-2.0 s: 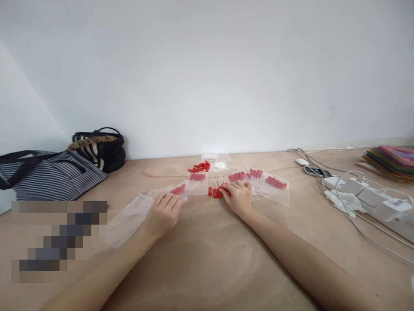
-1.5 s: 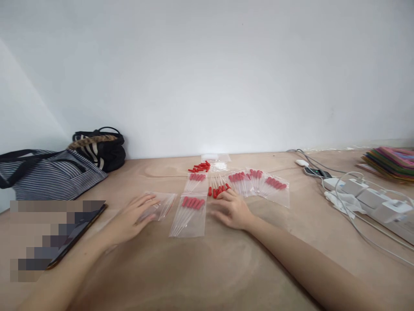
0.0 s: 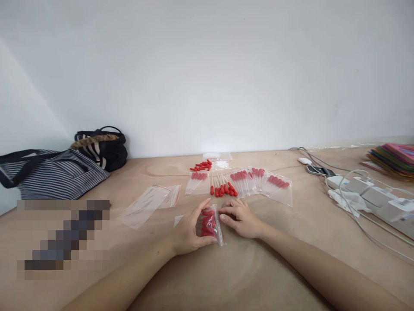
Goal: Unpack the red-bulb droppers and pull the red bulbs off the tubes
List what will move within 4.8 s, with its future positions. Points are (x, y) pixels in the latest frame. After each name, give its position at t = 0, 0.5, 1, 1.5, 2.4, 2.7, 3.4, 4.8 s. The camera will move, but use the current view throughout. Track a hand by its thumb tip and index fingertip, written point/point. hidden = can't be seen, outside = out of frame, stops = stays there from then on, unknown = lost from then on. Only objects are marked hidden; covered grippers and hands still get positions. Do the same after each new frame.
clear zip bag of droppers: (202, 227) (199, 233) (197, 240) (195, 240) (195, 241) (195, 242) (198, 241) (207, 227)
left hand: (215, 241)/(210, 199) (212, 215)/(223, 208) (214, 212)/(214, 218) (211, 211)/(215, 221) (212, 212)/(215, 221) (212, 211)/(216, 221) (215, 216)/(219, 225) (205, 231)/(212, 213)
right hand: (221, 219)/(217, 217) (218, 220)/(225, 226) (225, 219)/(222, 219) (221, 227)/(218, 230) (220, 226)/(218, 226) (220, 226)/(219, 231) (222, 221)/(223, 227) (224, 218)/(221, 223)

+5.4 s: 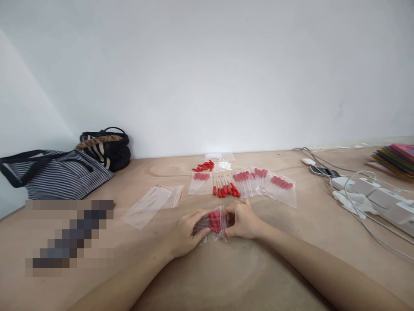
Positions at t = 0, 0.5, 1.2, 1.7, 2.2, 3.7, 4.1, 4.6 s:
small bunch of red-bulb droppers: hidden (215, 222) (226, 222) (237, 210) (235, 179) hidden hidden hidden
small bunch of red-bulb droppers: hidden hidden hidden (208, 215) (207, 216) (215, 221) (226, 226) (235, 224)
left hand: (209, 229)/(214, 213) (207, 227)/(212, 213) (206, 230)/(212, 217) (199, 225)/(206, 215) (197, 226)/(204, 215) (205, 234)/(211, 216) (204, 235)/(211, 219) (204, 237)/(210, 221)
right hand: (220, 237)/(225, 226) (222, 231)/(222, 223) (230, 231)/(225, 223) (239, 216)/(239, 210) (234, 182)/(233, 179) (217, 232)/(219, 221) (232, 233)/(234, 226) (238, 232)/(240, 225)

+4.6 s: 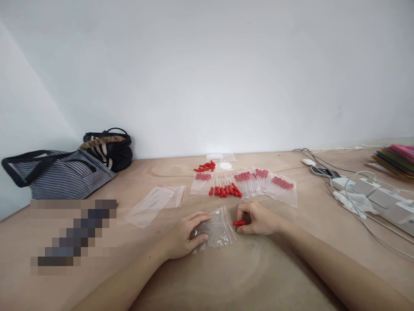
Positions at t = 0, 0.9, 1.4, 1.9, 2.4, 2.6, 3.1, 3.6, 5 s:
clear zip bag of droppers: (213, 232) (169, 205) (168, 197) (153, 204) stops
clear zip bag of droppers: (202, 183) (202, 183) (202, 183) (203, 182) (188, 188) (188, 198) (185, 208) (188, 210) (209, 233)
small bunch of red-bulb droppers: (237, 224) (255, 198) hidden hidden hidden hidden hidden hidden hidden
left hand: (206, 237)/(212, 220) (164, 200)/(162, 196) (173, 189)/(172, 185) (202, 185)/(198, 180) (185, 187)/(182, 186) (182, 197)/(179, 197) (184, 205)/(178, 203) (188, 211)/(183, 204) (220, 223)/(221, 224)
right hand: (240, 231)/(242, 225) (251, 201)/(259, 206) (221, 185)/(225, 186) (226, 180)/(232, 187) (224, 184)/(229, 189) (217, 194)/(221, 191) (204, 200)/(206, 200) (198, 204)/(200, 203) (229, 231)/(228, 231)

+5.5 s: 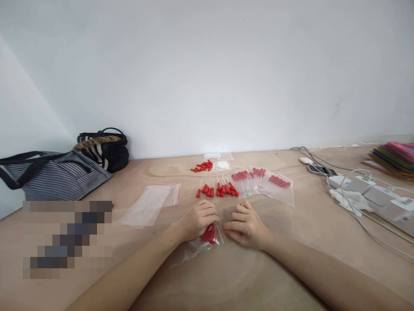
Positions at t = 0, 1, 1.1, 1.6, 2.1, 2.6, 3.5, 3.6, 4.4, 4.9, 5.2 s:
clear zip bag of droppers: (199, 242) (198, 246) (198, 246) (198, 246) (203, 244) (211, 234) (211, 225) stops
small bunch of red-bulb droppers: hidden hidden hidden hidden hidden hidden (213, 219) (214, 219) (220, 221) (231, 216) (254, 187)
left hand: (214, 217)/(217, 226) (216, 220)/(220, 228) (217, 221)/(219, 227) (215, 219)/(217, 227) (215, 218)/(217, 228) (202, 249)/(210, 217) (204, 229)/(212, 218) (204, 228)/(212, 218) (204, 228)/(211, 221) stops
right hand: (226, 228)/(224, 231) (224, 231)/(224, 236) (224, 232)/(225, 237) (226, 230)/(226, 233) (228, 224)/(228, 232) (233, 227)/(229, 232) (225, 234)/(220, 224) (224, 234)/(218, 224) (226, 231)/(222, 221) (232, 220)/(233, 217) (256, 187)/(255, 185)

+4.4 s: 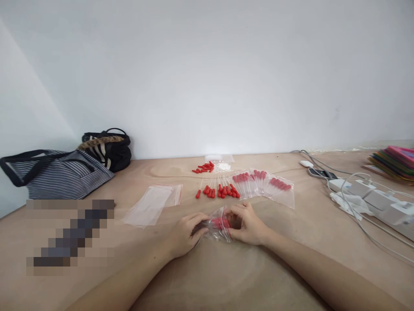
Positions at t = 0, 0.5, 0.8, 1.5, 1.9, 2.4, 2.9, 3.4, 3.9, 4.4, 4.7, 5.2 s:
small bunch of red-bulb droppers: (221, 222) (232, 217) (255, 189) hidden hidden hidden hidden hidden hidden hidden hidden hidden
small bunch of red-bulb droppers: hidden (218, 226) (216, 223) (216, 223) (216, 224) (215, 224) (215, 224) (220, 224) (231, 212) (251, 179) (224, 180) (217, 187)
left hand: (206, 228)/(212, 222) (205, 227)/(211, 222) (204, 227)/(210, 221) (203, 228)/(210, 223) (204, 228)/(210, 224) (203, 227)/(210, 222) (203, 227)/(210, 221) (203, 228)/(211, 223) (204, 227)/(210, 221) (201, 224)/(209, 219) (202, 226)/(208, 222) (194, 224)/(191, 212)
right hand: (227, 232)/(223, 221) (234, 221)/(234, 218) (257, 189)/(256, 186) (216, 188)/(212, 190) (217, 195)/(212, 194) (227, 222)/(225, 219) (218, 233)/(218, 224) (222, 231)/(214, 227) (230, 218)/(229, 212) (248, 181)/(248, 179) (223, 181)/(219, 180) (213, 189)/(215, 190)

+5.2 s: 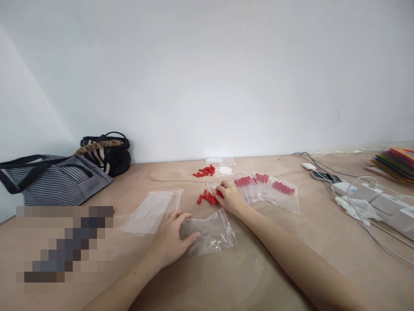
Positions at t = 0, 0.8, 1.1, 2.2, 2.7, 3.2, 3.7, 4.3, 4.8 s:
clear zip bag of droppers: (210, 235) (164, 199) (162, 200) (154, 207) stops
clear zip bag of droppers: (246, 188) (246, 188) (246, 188) (246, 188) (246, 188) (247, 188) (249, 183) (232, 238) (211, 249)
left hand: (196, 231)/(193, 219) (157, 196)/(152, 193) (164, 200)/(162, 194) (209, 202)/(210, 195) (203, 196)/(204, 195) (206, 203)/(202, 192) (204, 203)/(201, 193) (208, 219)/(206, 217) (203, 238)/(211, 225)
right hand: (215, 193)/(216, 194) (234, 193)/(233, 196) (240, 203)/(237, 202) (219, 198)/(221, 191) (218, 202)/(216, 194) (246, 181)/(250, 183) (255, 173)/(254, 177) (231, 214)/(235, 222) (235, 214)/(239, 222)

